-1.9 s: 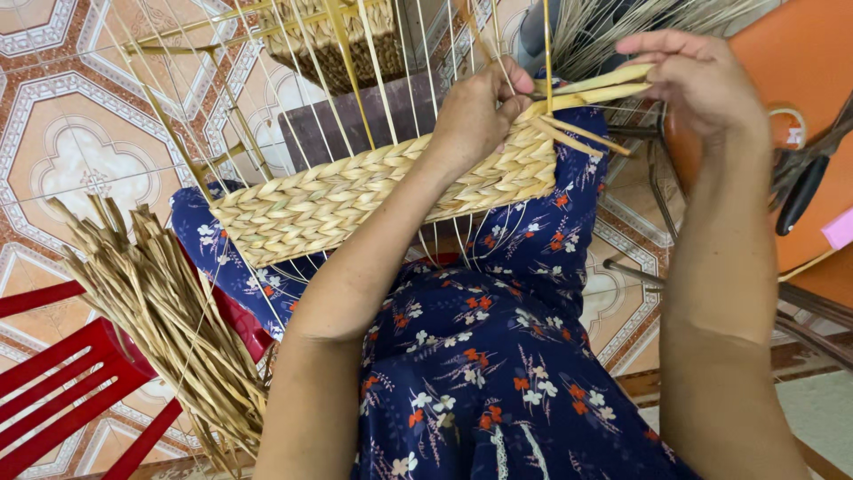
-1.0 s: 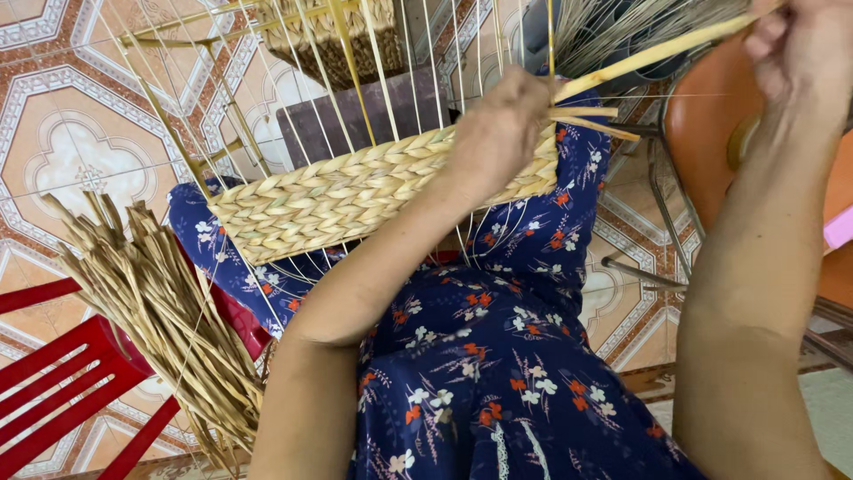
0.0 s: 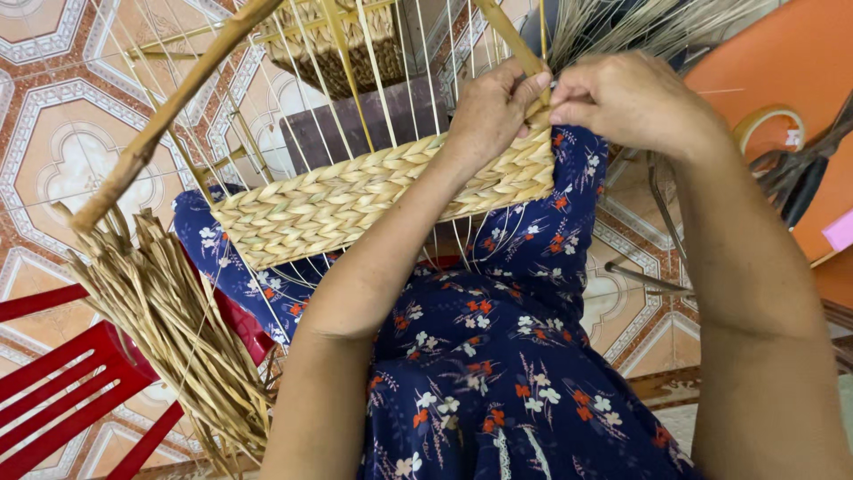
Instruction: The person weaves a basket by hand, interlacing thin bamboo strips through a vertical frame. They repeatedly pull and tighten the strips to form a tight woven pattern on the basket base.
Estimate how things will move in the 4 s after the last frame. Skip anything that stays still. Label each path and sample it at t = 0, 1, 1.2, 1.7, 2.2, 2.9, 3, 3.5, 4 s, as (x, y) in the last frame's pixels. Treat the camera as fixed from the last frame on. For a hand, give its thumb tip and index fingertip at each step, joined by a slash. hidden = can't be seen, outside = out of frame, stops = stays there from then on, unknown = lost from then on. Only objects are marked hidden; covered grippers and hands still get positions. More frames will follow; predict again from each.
partly woven basket on wire frame: (380, 180) (380, 176) (377, 176) (377, 179) (383, 174) (384, 177) (387, 177) (400, 168) (420, 158)
dried weaving strip with tapered brown tip: (240, 29) (257, 34) (284, 38) (463, 17) (324, 24) (428, 238) (421, 239) (473, 248) (481, 234)
left hand: (549, 73)/(545, 75) (536, 82)/(539, 66) (519, 82)/(524, 81) (518, 74)/(518, 70) (510, 107)/(503, 89) (493, 106)/(501, 99) (464, 116)/(473, 106) (167, 257)/(165, 249) (164, 266)/(161, 261)
right hand: (557, 117)/(564, 102) (552, 95)/(558, 83) (552, 90)/(557, 73) (547, 113)/(550, 81) (551, 100)/(553, 74) (559, 116)/(538, 99) (561, 113)/(536, 98) (568, 109)/(537, 95) (583, 118)/(543, 99)

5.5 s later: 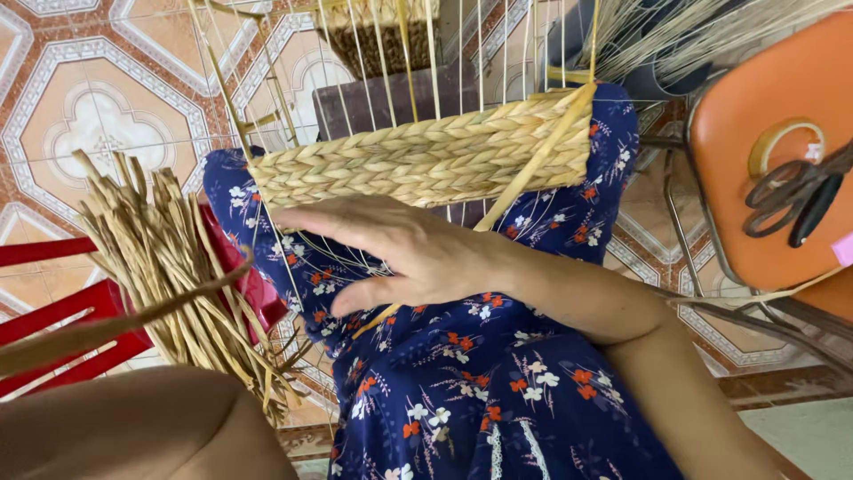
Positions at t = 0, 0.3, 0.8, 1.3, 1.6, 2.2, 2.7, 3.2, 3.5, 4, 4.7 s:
partly woven basket on wire frame: (420, 147) (420, 147) (420, 147) (412, 157) stops
dried weaving strip with tapered brown tip: (496, 213) (496, 213) (496, 213) (496, 213) (496, 213) (496, 213) (496, 213) (496, 213) (496, 213) (492, 216) (434, 147)
dried weaving strip with wide pale end: (113, 327) (142, 317) (394, 141) (382, 160) (378, 143) (378, 161) (415, 144) (409, 144) (398, 147) (364, 160) (306, 186)
left hand: (112, 219)/(119, 210) (123, 220)/(139, 217) (216, 145)/(238, 157) (558, 77)/(544, 79) (557, 79)/(538, 83) (561, 95)/(550, 99) (545, 97)/(530, 95) (571, 108)/(570, 70) (547, 97)/(547, 92) (528, 127)/(503, 98) (541, 63)/(557, 45)
right hand: (340, 314)/(284, 212) (320, 295)/(290, 278) (611, 107)/(611, 97) (643, 86)/(648, 52) (615, 95)/(611, 80) (587, 116)/(582, 96) (675, 98)/(676, 93) (691, 41)/(680, 47) (622, 51)/(601, 59) (600, 88)/(587, 60) (594, 110)/(576, 82)

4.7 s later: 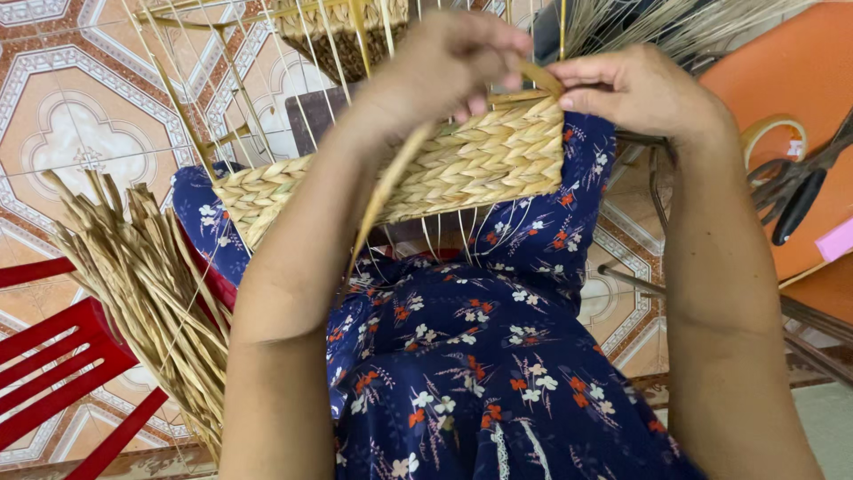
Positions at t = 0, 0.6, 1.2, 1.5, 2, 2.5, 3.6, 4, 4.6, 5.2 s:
dried weaving strip with tapered brown tip: (407, 153) (462, 59) (386, 104) (325, 88) (354, 172) (304, 199) (462, 140) (480, 129) (305, 133) (523, 170)
dried weaving strip with wide pale end: (287, 197) (349, 169) (322, 244) (350, 221) (394, 186) (487, 79) (486, 97) (326, 112) (304, 113) (332, 104)
left hand: (511, 62)/(526, 42) (537, 80)/(542, 80) (497, 71)/outside (417, 104)/(421, 74) (495, 111)/(508, 98) (504, 109)/(478, 61) (479, 58)/outside (457, 110)/(467, 93) (453, 92)/(449, 78) (497, 28)/(503, 54)
right hand: (570, 104)/(551, 77) (557, 81)/(554, 72) (544, 88)/(536, 80) (555, 88)/(553, 82) (588, 57)/(577, 50) (522, 89)/(529, 85) (527, 85)/(513, 80) (537, 67)/(535, 64) (502, 97)/(497, 80) (530, 76)/(514, 58)

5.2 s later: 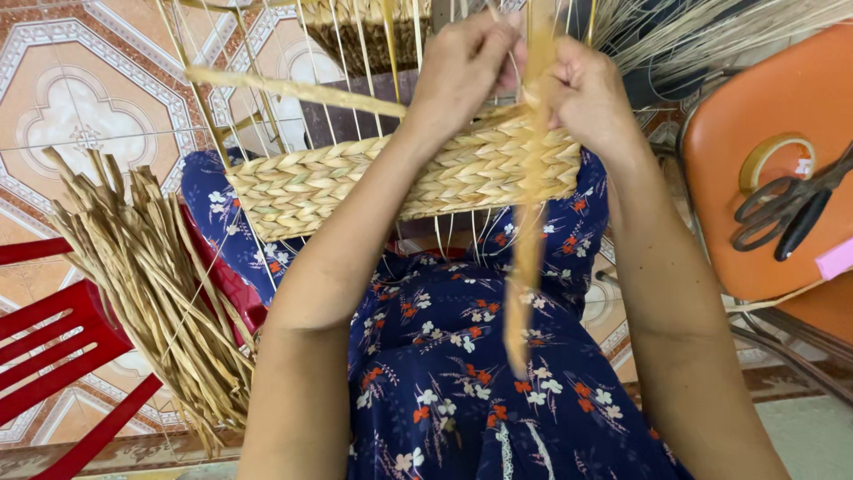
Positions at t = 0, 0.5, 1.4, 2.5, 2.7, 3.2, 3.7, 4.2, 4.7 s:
dried weaving strip with tapered brown tip: (533, 173) (419, 56) (385, 51) (340, 135) (341, 140) (334, 115) (341, 194) (334, 219) (443, 161)
dried weaving strip with wide pale end: (340, 97) (346, 124) (339, 128) (361, 148) (355, 151) (376, 27) (480, 22) (483, 35) (418, 38)
left hand: (513, 28)/(517, 55) (478, 99)/(474, 86) (447, 115)/(440, 113) (503, 131)/(490, 98) (492, 113)/(488, 94) (502, 109)/(475, 123) (456, 27)/(484, 35) (479, 109)/(466, 37) (430, 81)/(436, 91)
right hand: (541, 79)/(527, 60) (527, 84)/(523, 84) (516, 97)/(520, 83) (529, 84)/(533, 74) (528, 80)/(517, 71) (509, 91)/(504, 82) (511, 87)/(505, 78) (500, 112)/(493, 93) (503, 86)/(508, 75)

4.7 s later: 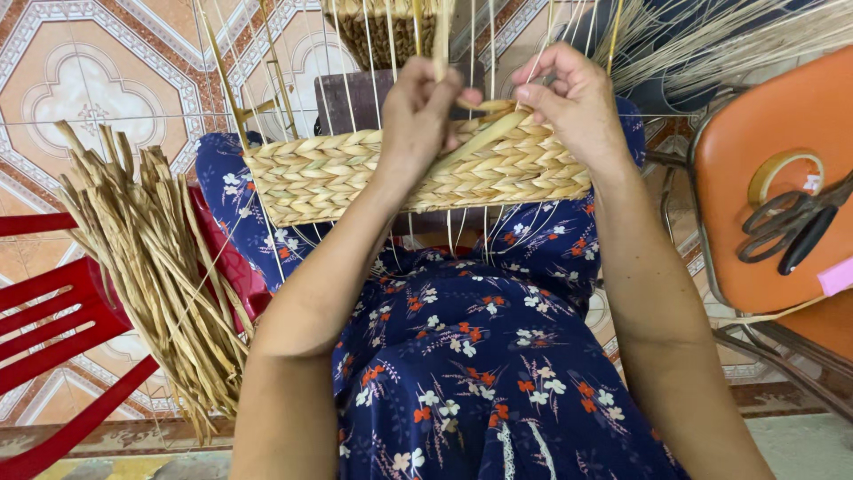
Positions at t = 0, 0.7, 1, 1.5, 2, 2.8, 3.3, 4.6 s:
dried weaving strip with tapered brown tip: (456, 157) (379, 207) (367, 204) (319, 82) (498, 28) (352, 120) (309, 126) (320, 161)
dried weaving strip with wide pale end: (443, 33) (372, 136) (367, 147) (464, 123) (363, 149) (332, 123) (306, 102) (436, 36)
left hand: (452, 76)/(456, 88) (504, 147)/(499, 118) (494, 129)/(500, 105) (473, 100)/(460, 83) (505, 67)/(496, 88) (497, 131)/(472, 104) (469, 90)/(449, 77) (409, 85)/(408, 46)
right hand: (521, 87)/(528, 77) (520, 80)/(525, 81) (522, 79)/(522, 77) (496, 106)/(495, 103) (510, 89)/(506, 84) (512, 89)/(500, 79) (485, 100)/(484, 92) (474, 100)/(470, 93)

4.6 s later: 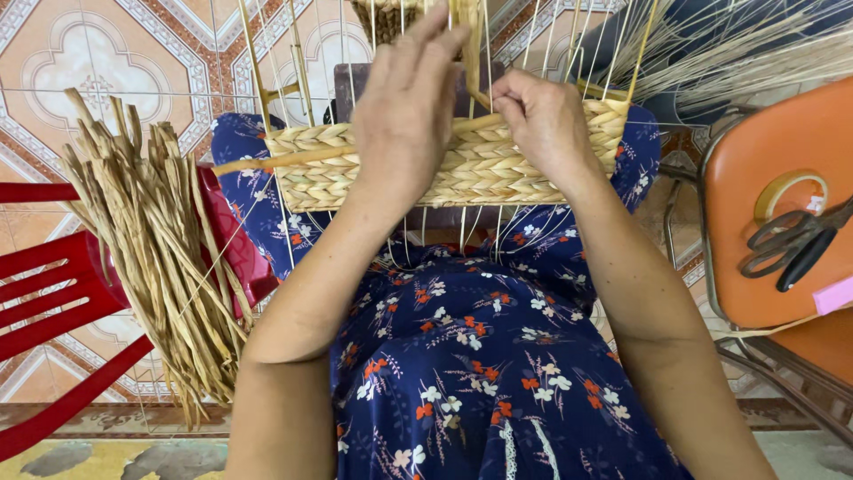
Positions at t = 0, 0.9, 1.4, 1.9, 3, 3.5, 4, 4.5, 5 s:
partly woven basket on wire frame: (444, 140) (446, 141) (445, 141) (450, 142) (448, 141) (453, 139) (456, 141) (466, 141) (478, 149)
dried weaving strip with tapered brown tip: (340, 151) (481, 132) (465, 86) (445, 30) (238, 126) (303, 134) (434, 124) (391, 164) (391, 164)
dried weaving strip with wide pale end: (469, 33) (335, 123) (287, 140) (549, 64) (259, 59) (462, 22) (453, 48) (370, 141) (370, 141)
left hand: (442, 80)/(448, 39) (458, 142)/(453, 100) (458, 93)/(434, 71) (499, 98)/(499, 86) (433, 109)/(424, 90) (455, 53)/(456, 9) (444, 78)/(442, 60) (261, 133)/(243, 113) (307, 179)/(292, 148)
right hand: (498, 100)/(494, 93) (509, 88)/(507, 74) (483, 106)/(481, 95) (497, 102)/(493, 99) (462, 112)/(460, 104) (481, 75)/(484, 69) (479, 99)/(465, 87) (653, 125)/(656, 100) (647, 124)/(649, 100)

